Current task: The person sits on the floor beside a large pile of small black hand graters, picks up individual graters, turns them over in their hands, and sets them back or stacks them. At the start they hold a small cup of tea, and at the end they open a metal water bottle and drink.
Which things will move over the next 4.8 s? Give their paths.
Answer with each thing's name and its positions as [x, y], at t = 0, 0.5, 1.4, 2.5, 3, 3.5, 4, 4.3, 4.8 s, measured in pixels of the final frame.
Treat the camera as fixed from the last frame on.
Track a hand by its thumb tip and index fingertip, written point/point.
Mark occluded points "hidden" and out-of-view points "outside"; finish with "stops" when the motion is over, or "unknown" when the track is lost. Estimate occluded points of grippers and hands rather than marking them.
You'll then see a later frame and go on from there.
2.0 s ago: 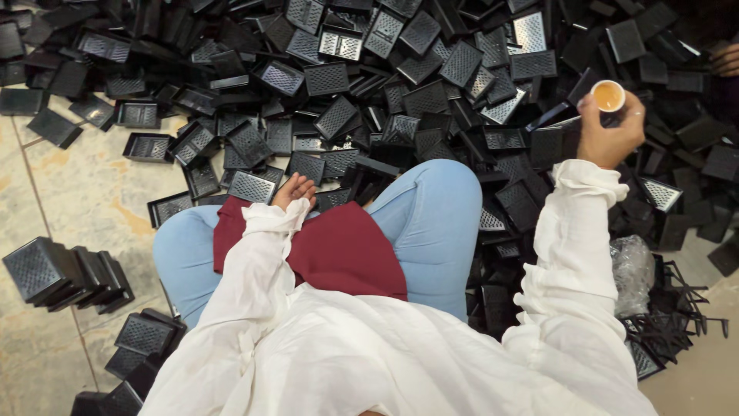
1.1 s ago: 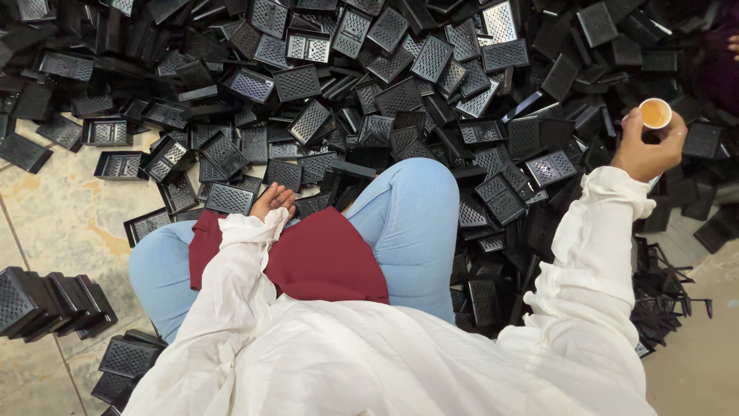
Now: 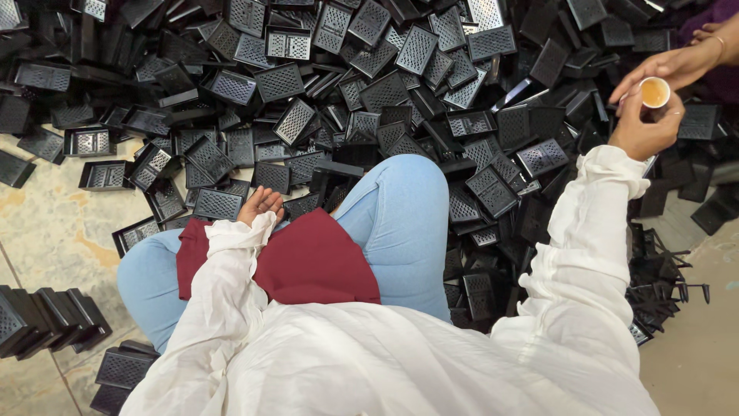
small pink paper tea cup: [654, 94] [639, 69] hidden hidden hidden hidden hidden hidden hidden
left hand: [259, 183]/[270, 186] [245, 177]/[258, 179] [232, 180]/[243, 181] [141, 184]/[151, 177] outside outside outside outside outside
right hand: [642, 77]/[662, 78] [589, 64]/[628, 58] [216, 154]/[219, 151] [201, 147]/[200, 132] [196, 147]/[214, 147] [188, 151]/[196, 147] [185, 154]/[190, 149] [165, 145]/[169, 141] [28, 147]/[17, 124]

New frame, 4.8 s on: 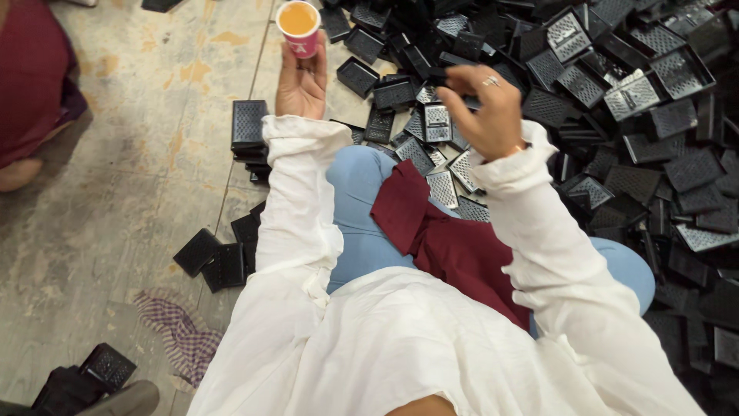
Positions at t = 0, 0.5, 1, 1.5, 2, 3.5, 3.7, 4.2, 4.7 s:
small pink paper tea cup: [299, 27] [456, 70] [527, 101] [643, 159] outside hidden outside outside outside
left hand: [280, 49]/[297, 28] [430, 87]/[446, 67] [496, 109]/[512, 96] [493, 148]/[513, 153] [441, 151]/[448, 156] outside outside [593, 378]/[618, 378] [618, 302]/[625, 300]
right hand: [442, 91]/[453, 71] [442, 91]/[477, 47] [520, 113]/[545, 91] [620, 164]/[656, 157] outside outside outside outside outside

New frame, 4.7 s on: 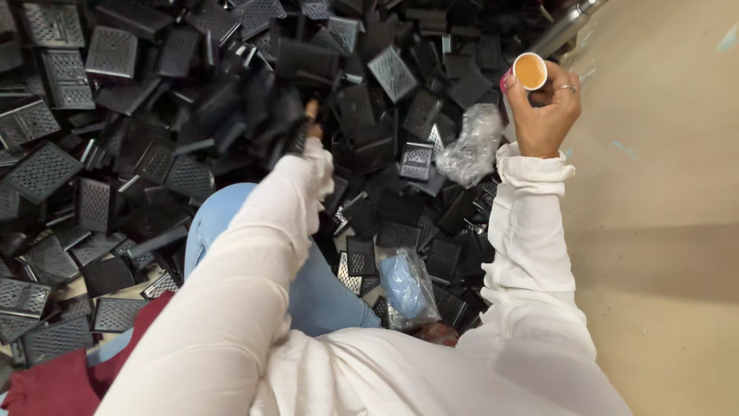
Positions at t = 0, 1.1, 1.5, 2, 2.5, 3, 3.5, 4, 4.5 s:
small pink paper tea cup: [527, 73] [419, 41] [273, 20] outside outside outside outside outside outside
left hand: [324, 171]/[327, 159] [205, 168]/[188, 135] [61, 285]/[27, 269] outside outside outside outside outside outside
right hand: [509, 75]/[531, 66] [403, 53]/[425, 30] [261, 39]/[275, 7] outside outside outside outside outside outside

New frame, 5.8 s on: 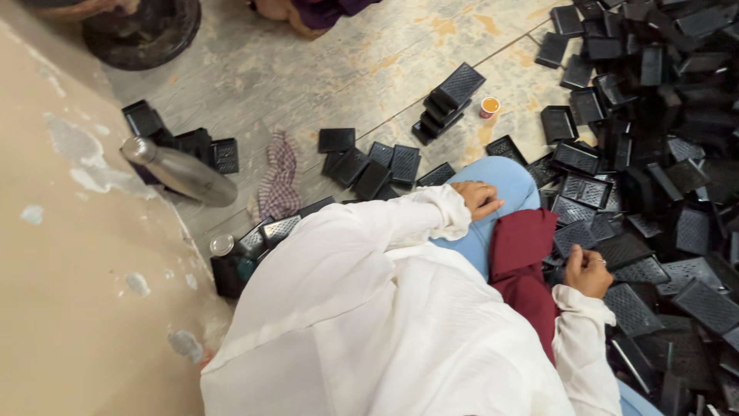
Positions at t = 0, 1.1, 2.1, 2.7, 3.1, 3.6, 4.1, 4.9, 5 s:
left hand: [502, 204]/[489, 203] [503, 210]/[491, 206] [511, 177]/[504, 192] [521, 130]/[554, 172] [567, 117]/[581, 186] [426, 100]/[425, 112] [455, 90]/[433, 117] [451, 89]/[440, 110] [451, 88]/[444, 108]
right hand: [576, 240]/[579, 250] [579, 254]/[584, 263] [593, 247]/[590, 254] outside/[643, 189] [705, 222]/[606, 198] [489, 80]/[499, 74] [454, 70]/[463, 80] [459, 73]/[466, 93] [461, 72]/[467, 93]

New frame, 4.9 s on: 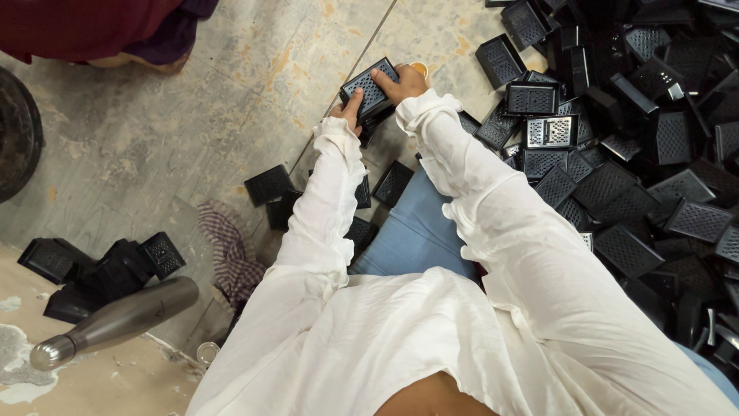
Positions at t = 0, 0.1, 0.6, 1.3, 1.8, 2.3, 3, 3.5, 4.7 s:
stack of black graters: [371, 89] [372, 88] [316, 83] [283, 70] [270, 71] [271, 72] [271, 72] [271, 72] hidden
stack of black graters: [372, 122] [372, 122] [371, 110] [364, 111] [368, 111] [370, 110] [347, 106] [351, 120] [351, 120]
left hand: [362, 77]/[361, 98] [362, 77]/[364, 95] [305, 74]/[313, 77] [271, 60]/[282, 67] [269, 28]/[258, 43] [374, 84]/[368, 99] [338, 93]/[327, 91] [386, 145]/[379, 132] unknown
right hand: [362, 62]/[382, 74] [364, 62]/[382, 75] [366, 77]/[392, 61] [349, 135]/[353, 88] [367, 104]/[401, 81] [359, 86]/[376, 94] [375, 131]/[400, 127] [449, 207]/[458, 170] [578, 253]/[585, 233]

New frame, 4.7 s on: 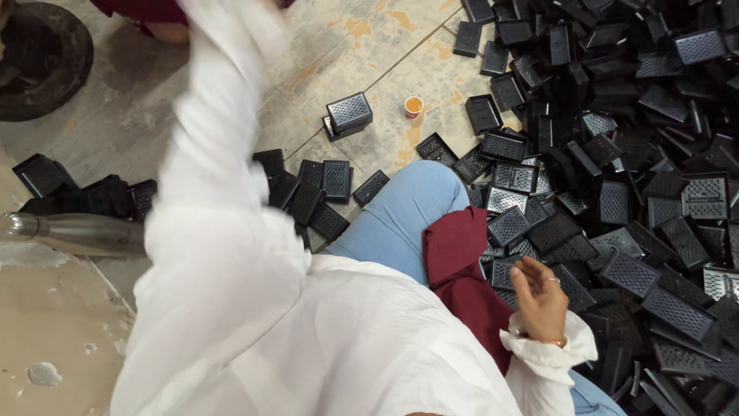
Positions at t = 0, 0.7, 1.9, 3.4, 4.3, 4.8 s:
small black hand grater: hidden hidden [531, 270] [484, 240] [497, 248] [494, 247]
right hand: [516, 273]/[525, 258] [546, 300]/[560, 297] [639, 349]/[671, 352] [580, 279]/[590, 263] [481, 270]/[517, 256] [465, 269]/[500, 251]

